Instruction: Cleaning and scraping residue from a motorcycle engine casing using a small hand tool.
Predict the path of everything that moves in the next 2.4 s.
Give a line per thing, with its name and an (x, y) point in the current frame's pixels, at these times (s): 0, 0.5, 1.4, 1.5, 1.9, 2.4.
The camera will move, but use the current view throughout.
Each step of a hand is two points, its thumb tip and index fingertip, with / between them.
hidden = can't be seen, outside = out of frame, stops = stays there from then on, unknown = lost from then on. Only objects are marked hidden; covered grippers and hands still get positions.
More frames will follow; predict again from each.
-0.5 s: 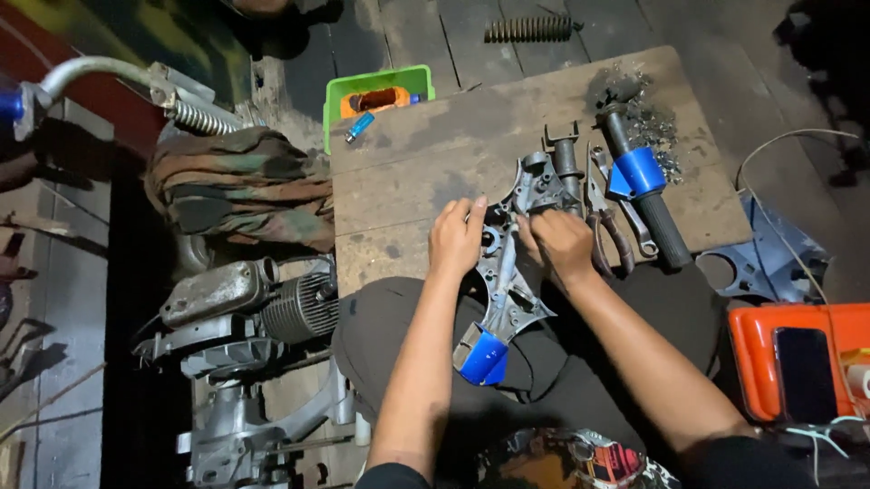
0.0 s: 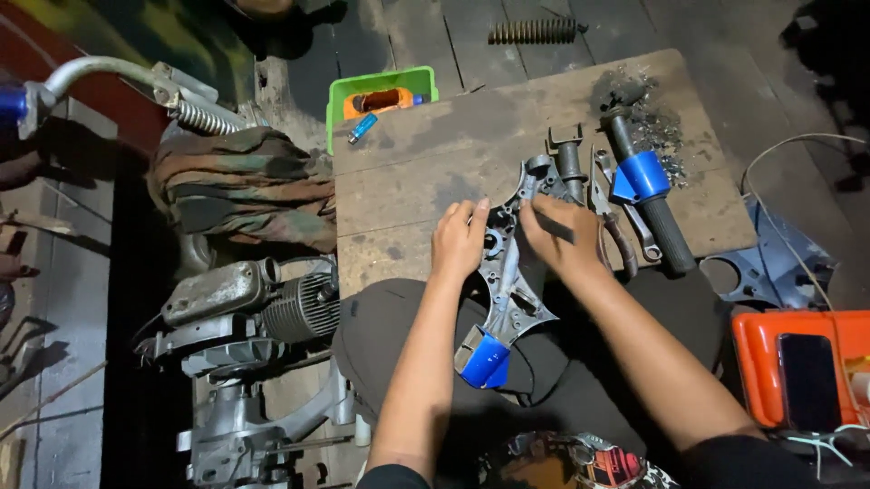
small dark-handled scraping tool: (552, 227) (538, 245) (556, 235) (558, 233) (560, 233) (551, 208)
right hand: (524, 205)/(535, 226) (518, 216)/(534, 236) (519, 226)/(522, 218) (519, 231)/(524, 216) (529, 226)/(529, 213) (526, 202)/(532, 203)

